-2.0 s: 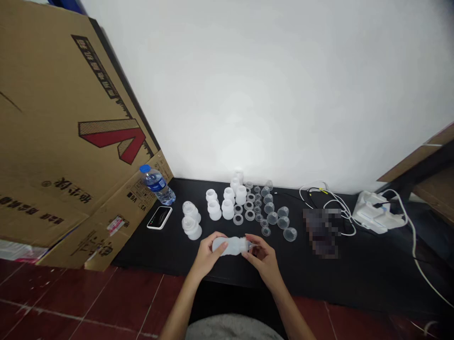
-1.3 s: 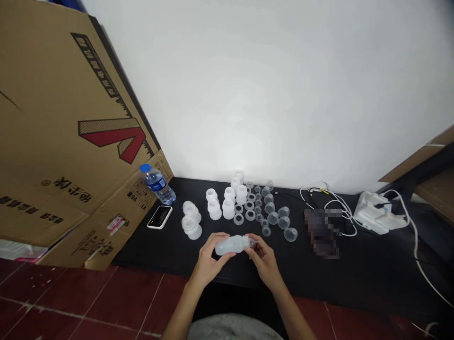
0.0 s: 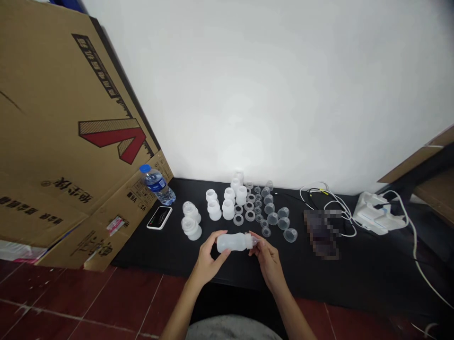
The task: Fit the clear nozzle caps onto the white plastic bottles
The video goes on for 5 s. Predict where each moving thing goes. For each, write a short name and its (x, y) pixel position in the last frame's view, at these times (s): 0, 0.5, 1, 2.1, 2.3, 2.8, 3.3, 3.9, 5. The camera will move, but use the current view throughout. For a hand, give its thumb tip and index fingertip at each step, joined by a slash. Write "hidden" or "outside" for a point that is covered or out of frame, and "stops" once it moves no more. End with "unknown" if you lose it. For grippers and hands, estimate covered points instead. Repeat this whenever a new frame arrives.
clear nozzle with screw collar: (252, 241) (254, 242) (254, 241) (251, 233) (249, 230) (252, 238) (250, 242) (250, 247) (254, 243)
clear dome cap: (290, 235) (290, 235) (290, 235) (290, 235) (289, 235) (269, 235) (255, 242) (255, 248) (258, 244)
left hand: (227, 247)/(226, 233) (232, 253)/(230, 239) (232, 252)/(231, 239) (231, 246)/(230, 233) (229, 244)/(228, 231) (230, 247)/(229, 233) (227, 244)/(222, 228) (229, 247)/(224, 232) (234, 252)/(236, 237)
right hand: (260, 239)/(250, 234) (263, 236)/(253, 233) (268, 234)/(256, 232) (266, 238)/(264, 227) (285, 234)/(289, 225) (277, 236)/(278, 231) (260, 248)/(259, 238) (258, 252)/(260, 254) (262, 251)/(257, 237)

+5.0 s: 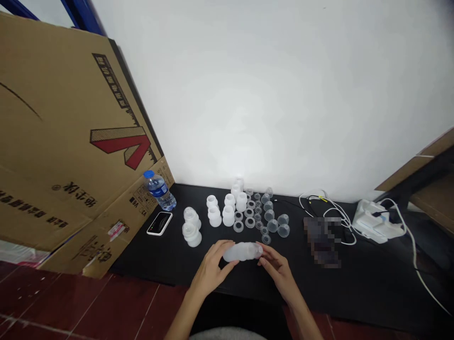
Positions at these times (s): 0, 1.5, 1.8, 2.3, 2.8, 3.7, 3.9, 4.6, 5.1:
white plastic bottle: (238, 252) (211, 229) stops
clear dome cap: (258, 250) (209, 224) stops
clear pointed nozzle: (266, 238) (263, 240) (260, 241) (262, 243) (262, 249) (248, 248) (248, 250) (240, 246) (239, 248)
translucent screw ring: (238, 227) (238, 227) (238, 227) (238, 227) (241, 227) (245, 248) (246, 251) (238, 249) (237, 252)
left hand: (234, 260)/(236, 244) (224, 248)/(225, 234) (223, 244)/(222, 230) (235, 250)/(239, 232) (242, 246)/(244, 227) (245, 252)/(247, 246) (250, 260)/(249, 249) (237, 247)/(240, 247) (235, 248)/(236, 249)
right hand: (261, 258)/(257, 244) (262, 250)/(260, 240) (258, 253)/(255, 244) (261, 252)/(259, 240) (264, 247)/(263, 243) (248, 249)/(252, 251) (249, 249)/(252, 243) (243, 256)/(239, 251) (241, 261)/(238, 256)

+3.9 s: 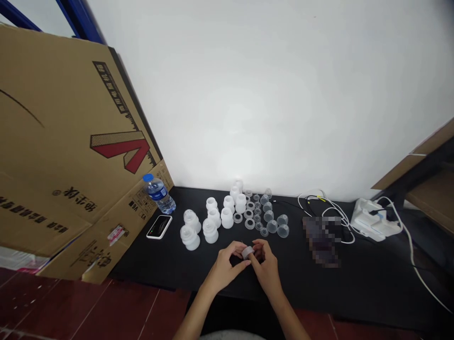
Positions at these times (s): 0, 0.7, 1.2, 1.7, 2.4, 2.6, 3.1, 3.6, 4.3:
clear pointed nozzle: (248, 251) (240, 248) (239, 250) (240, 251) (240, 251) (241, 250) (246, 246) (234, 236) (256, 241)
translucent screw ring: (247, 252) (238, 251) (238, 253) (238, 255) (237, 256) (238, 256) (243, 253) (232, 241) (256, 246)
left hand: (250, 261)/(249, 250) (238, 249)/(240, 248) (235, 250)/(236, 250) (237, 249)/(236, 253) (237, 251)/(235, 254) (238, 253)/(238, 249) (240, 251)/(244, 247) (230, 240)/(229, 236) (237, 231)/(230, 215)
right hand: (249, 251)/(252, 245) (244, 257)/(240, 252) (241, 263)/(239, 258) (242, 261)/(240, 264) (243, 264)/(241, 267) (246, 261)/(241, 262) (251, 257)/(246, 251) (246, 253)/(245, 250) (257, 248)/(253, 239)

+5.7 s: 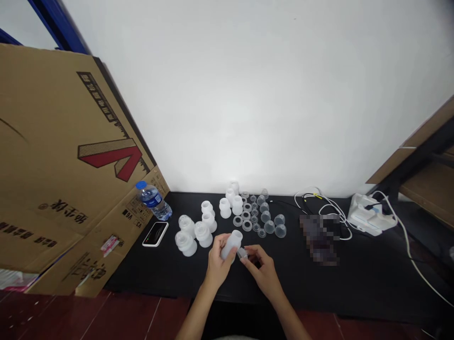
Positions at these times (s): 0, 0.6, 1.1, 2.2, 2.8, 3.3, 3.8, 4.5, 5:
clear pointed nozzle: (243, 254) (257, 243) (260, 246) (260, 246) (261, 250) stops
translucent screw ring: (242, 254) (254, 243) (256, 246) (256, 246) (257, 250) (254, 248) stops
right hand: (242, 258)/(244, 249) (260, 244)/(258, 238) (262, 243)/(262, 250) (264, 242)/(264, 251) (261, 244)/(262, 261) (259, 246)/(259, 252) (264, 246)/(263, 265) (263, 244)/(264, 265) (261, 244)/(263, 261)

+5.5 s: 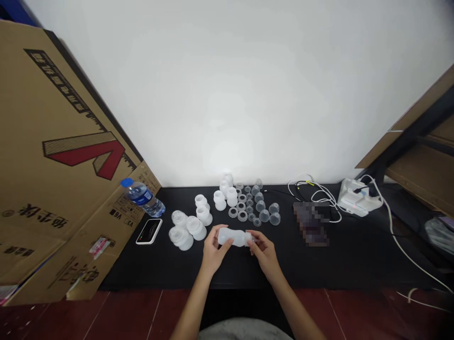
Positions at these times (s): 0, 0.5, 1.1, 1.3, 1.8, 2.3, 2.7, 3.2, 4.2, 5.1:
white plastic bottle: (233, 237) (237, 234) (238, 236) (238, 235) (243, 235) (231, 233) (213, 234) (205, 241) (202, 240) (223, 250)
clear pointed nozzle: (253, 240) (257, 234) (258, 234) (258, 234) (262, 229) (231, 226) (211, 228) (202, 236) (199, 236) (243, 242)
translucent screw ring: (248, 239) (252, 234) (253, 235) (253, 234) (256, 230) (231, 229) (211, 230) (203, 237) (200, 238) (237, 245)
clear dome cap: (275, 218) (275, 218) (275, 218) (275, 218) (275, 218) (275, 218) (275, 218) (275, 218) (275, 218) (251, 239)
left hand: (232, 238)/(227, 228) (229, 232)/(230, 232) (233, 239)/(230, 233) (233, 238)/(230, 230) (239, 245)/(234, 230) (234, 237)/(231, 230) (221, 240)/(211, 232) (212, 247)/(205, 243) (209, 250)/(195, 244) (221, 255)/(222, 240)
right hand: (248, 240)/(246, 232) (252, 237)/(256, 224) (254, 236)/(256, 223) (254, 236)/(257, 225) (261, 232)/(260, 227) (253, 237)/(247, 236) (254, 235)/(248, 239) (254, 234)/(248, 238) (266, 227)/(267, 222) (256, 239)/(256, 233)

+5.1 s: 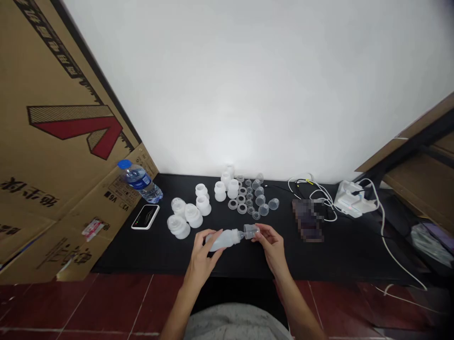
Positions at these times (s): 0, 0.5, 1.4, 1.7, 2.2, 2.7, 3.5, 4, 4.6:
white plastic bottle: (222, 241) (224, 241) (210, 233) (204, 229) stops
clear dome cap: (250, 231) (244, 238) (208, 228) (201, 224) stops
translucent screw ring: (242, 209) (242, 209) (242, 209) (242, 209) (242, 209) (242, 211) (239, 211) (245, 218) (248, 220)
left hand: (220, 245)/(222, 231) (219, 246)/(226, 234) (214, 237)/(206, 227) (210, 236)/(198, 228) (239, 231)/(244, 220) (243, 215)/(243, 217) (237, 208)/(239, 208) (248, 220)/(248, 215) (250, 223)/(251, 219)
right hand: (256, 233)/(255, 226) (248, 242)/(250, 238) (251, 235)/(247, 234) (252, 233)/(248, 235) (257, 212)/(255, 212) (256, 217)/(257, 215) (250, 224)/(250, 215) (252, 219)/(254, 223) (250, 222)/(251, 220)

